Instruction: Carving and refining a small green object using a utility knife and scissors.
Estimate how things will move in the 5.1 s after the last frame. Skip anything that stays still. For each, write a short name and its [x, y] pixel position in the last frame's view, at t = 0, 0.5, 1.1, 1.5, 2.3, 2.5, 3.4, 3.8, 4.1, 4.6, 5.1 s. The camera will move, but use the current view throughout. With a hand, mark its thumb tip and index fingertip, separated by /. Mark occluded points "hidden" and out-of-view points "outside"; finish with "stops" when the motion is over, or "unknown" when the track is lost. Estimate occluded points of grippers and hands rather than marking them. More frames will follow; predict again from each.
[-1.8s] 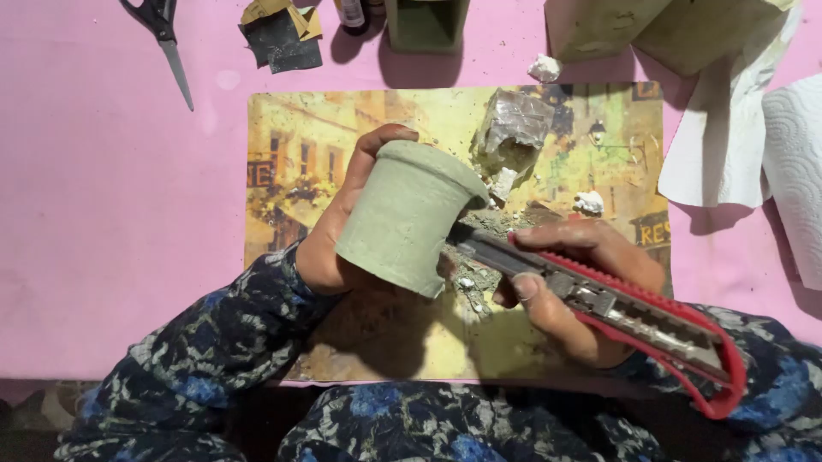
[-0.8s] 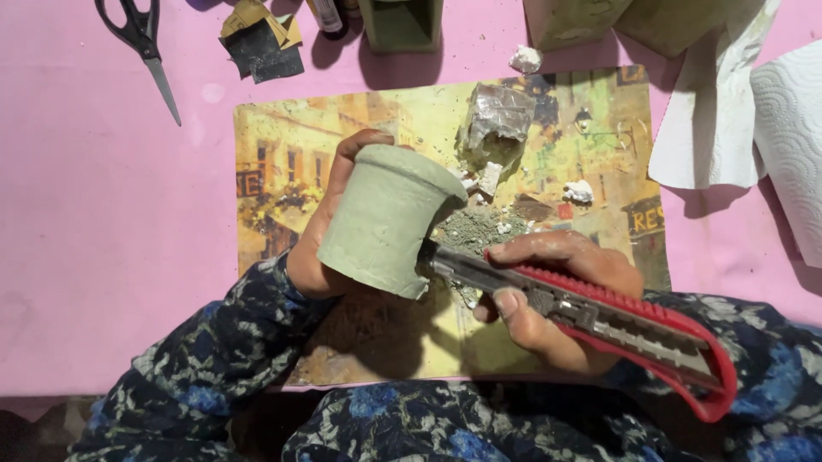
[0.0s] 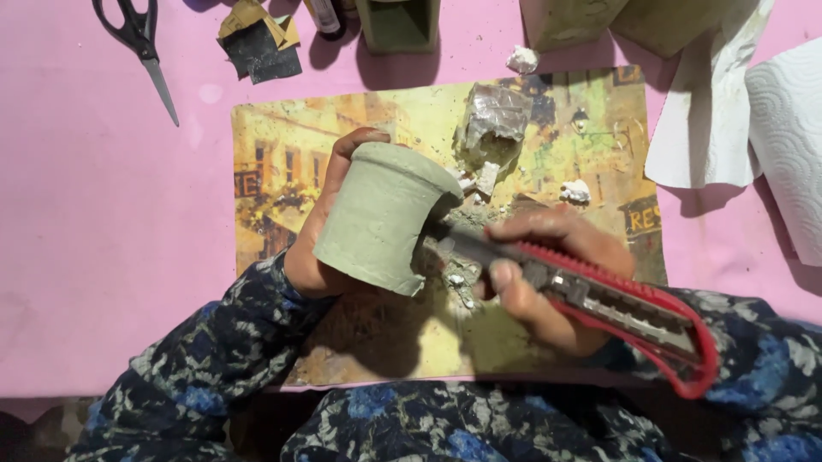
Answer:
small green cylindrical holder: [384, 218] [382, 207] [388, 212] [392, 213] [391, 212] [390, 209] [380, 193] [385, 192] [400, 207] [421, 236] [423, 240]
red utility knife: [584, 293] [588, 277] [594, 251] [588, 262] [577, 253] [576, 254] [647, 326] [597, 320] [645, 323] [505, 250] [501, 206]
left hand: [393, 240]/[379, 134] [394, 224]/[373, 123] [396, 234]/[380, 130] [398, 257]/[387, 130] [399, 239]/[387, 130] [400, 231]/[395, 138] [349, 234]/[399, 130] [412, 246]/[373, 129] [382, 189]/[421, 183] [386, 179]/[440, 196] [390, 180]/[446, 204]
right hand: [509, 264]/[506, 230] [507, 267]/[500, 235] [511, 245]/[503, 217] [510, 250]/[511, 214] [502, 256]/[489, 228] [496, 254]/[484, 224] [565, 283]/[575, 235] [509, 279]/[507, 253] [562, 298]/[563, 255] [479, 257]/[494, 189] [501, 216]/[476, 185]

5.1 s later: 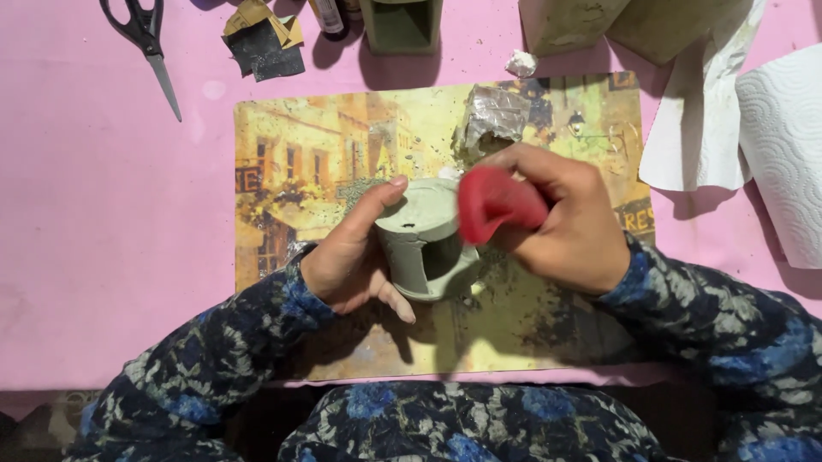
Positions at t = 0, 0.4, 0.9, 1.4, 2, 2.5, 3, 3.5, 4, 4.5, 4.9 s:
small green cylindrical holder: [424, 239] [418, 234] [411, 238] [407, 237] [399, 227] [389, 228] [411, 218] [418, 213] [436, 255] [431, 236] [449, 263]
red utility knife: [501, 205] [554, 163] [549, 219] [540, 181] [539, 187] [533, 202] [565, 194] [476, 344] [536, 331] [659, 149] [633, 185]
left hand: [392, 178]/[446, 205] [381, 181]/[442, 204] [378, 170]/[422, 194] [379, 171]/[431, 199] [365, 147]/[430, 189] [361, 156]/[423, 201] [383, 191]/[433, 186] [383, 199]/[410, 152] [429, 227]/[454, 202] [437, 317]/[429, 187] [431, 314]/[465, 202]
right hand: [500, 216]/[476, 185] [507, 180]/[510, 175] [494, 202]/[497, 191] [497, 196]/[500, 190] [496, 198]/[495, 197] [500, 207]/[500, 204] [501, 196]/[495, 187] [482, 307]/[471, 277] [490, 289]/[494, 260] [719, 177]/[635, 115] [577, 212]/[564, 152]

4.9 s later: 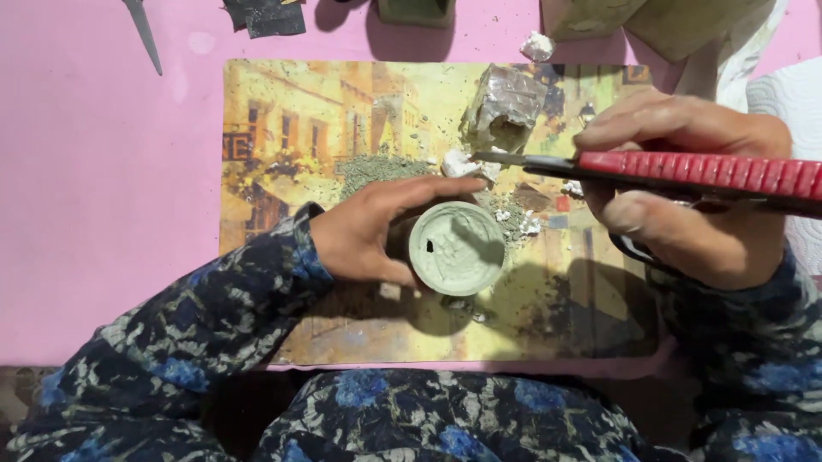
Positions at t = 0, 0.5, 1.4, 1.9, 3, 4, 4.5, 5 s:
red utility knife: [681, 176] [662, 208] [649, 204] [643, 181] [669, 225] [678, 218] [693, 242] [679, 261]
left hand: [433, 300]/[477, 186] [460, 243]/[465, 197] [461, 252]/[479, 214] [460, 252]/[478, 212] [451, 305]/[477, 202] [466, 311]/[483, 210] [466, 308]/[484, 206] [472, 313]/[478, 207]
right hand: [618, 200]/[604, 136] [554, 236]/[540, 206] [510, 217]/[499, 204] [504, 207]/[494, 196] [520, 240]/[514, 210] [524, 216]/[508, 208] [557, 217]/[538, 211] [514, 236]/[502, 219]

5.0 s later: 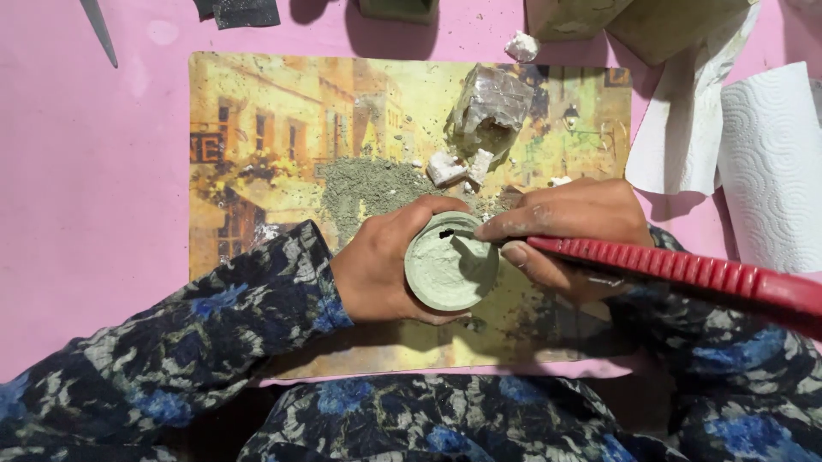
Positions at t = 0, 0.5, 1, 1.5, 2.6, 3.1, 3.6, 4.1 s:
red utility knife: [668, 269] [669, 261] [669, 264] [670, 256] [676, 259] [660, 247] [672, 277] [668, 275]
left hand: [459, 319]/[465, 211] [458, 318]/[464, 212] [457, 320]/[467, 212] [455, 319]/[467, 213] [454, 321]/[469, 211] [457, 323]/[471, 209] [473, 323]/[449, 205] [450, 325]/[465, 216]

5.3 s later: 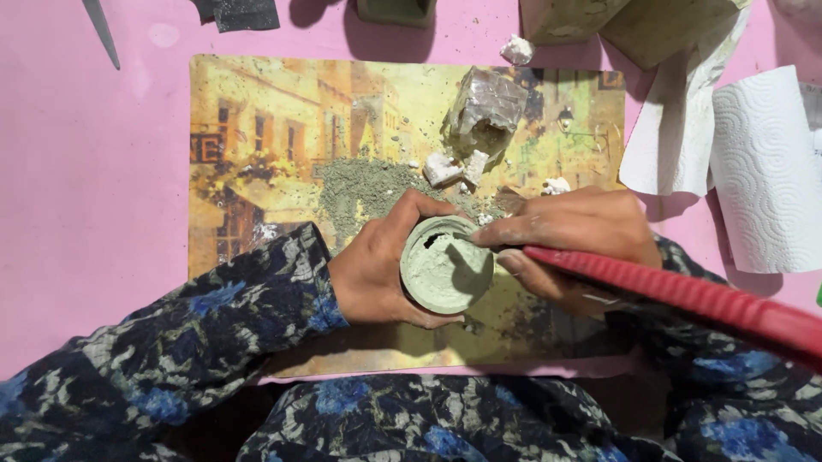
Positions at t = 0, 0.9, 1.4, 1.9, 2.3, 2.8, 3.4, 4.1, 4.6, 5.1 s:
small green cylindrical holder: [447, 264] [447, 265] [448, 265] [447, 264] [448, 263] [449, 264] [448, 264] [448, 263] [441, 246] [445, 254]
red utility knife: [668, 290] [660, 285] [665, 289] [663, 255] [663, 296] [661, 306] [659, 282] [648, 267] [662, 306] [636, 310]
left hand: [453, 320]/[451, 216] [454, 323]/[453, 217] [452, 321]/[453, 216] [455, 320]/[454, 217] [454, 320]/[454, 219] [456, 319]/[453, 218] [453, 322]/[453, 221] [452, 321]/[452, 217] [458, 320]/[435, 175] [455, 325]/[461, 203]
right hand: [499, 249]/[486, 231] [493, 254]/[481, 234] [496, 258]/[482, 234] [501, 228]/[490, 223] [494, 254]/[481, 231] [491, 258]/[478, 235] [493, 256]/[479, 233] [491, 250]/[472, 236] [511, 256]/[488, 234] [477, 260]/[462, 242]

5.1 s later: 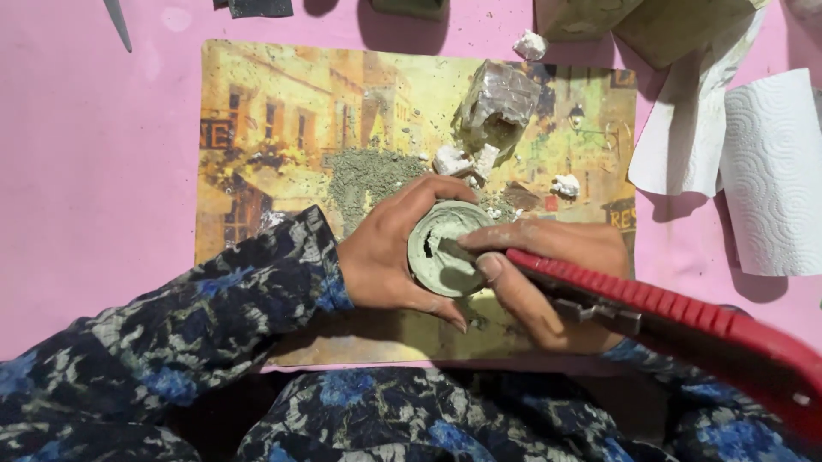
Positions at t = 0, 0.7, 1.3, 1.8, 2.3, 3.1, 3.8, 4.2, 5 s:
red utility knife: [649, 305] [612, 350] [637, 343] [624, 333] [625, 330] [648, 323] [668, 323] [671, 312] [575, 139]
left hand: [461, 319]/[472, 196] [473, 307]/[467, 202] [475, 301]/[467, 200] [471, 302]/[467, 197] [473, 303]/[467, 198] [474, 303]/[468, 196] [471, 305]/[469, 199] [470, 305]/[468, 200] [451, 317]/[450, 278]
right hand: [488, 253]/[473, 234] [462, 283]/[451, 262] [478, 282]/[464, 261] [474, 271]/[459, 253] [474, 268]/[456, 253] [492, 271]/[472, 256] [514, 265]/[489, 246] [511, 262]/[489, 243] [589, 205]/[620, 197]

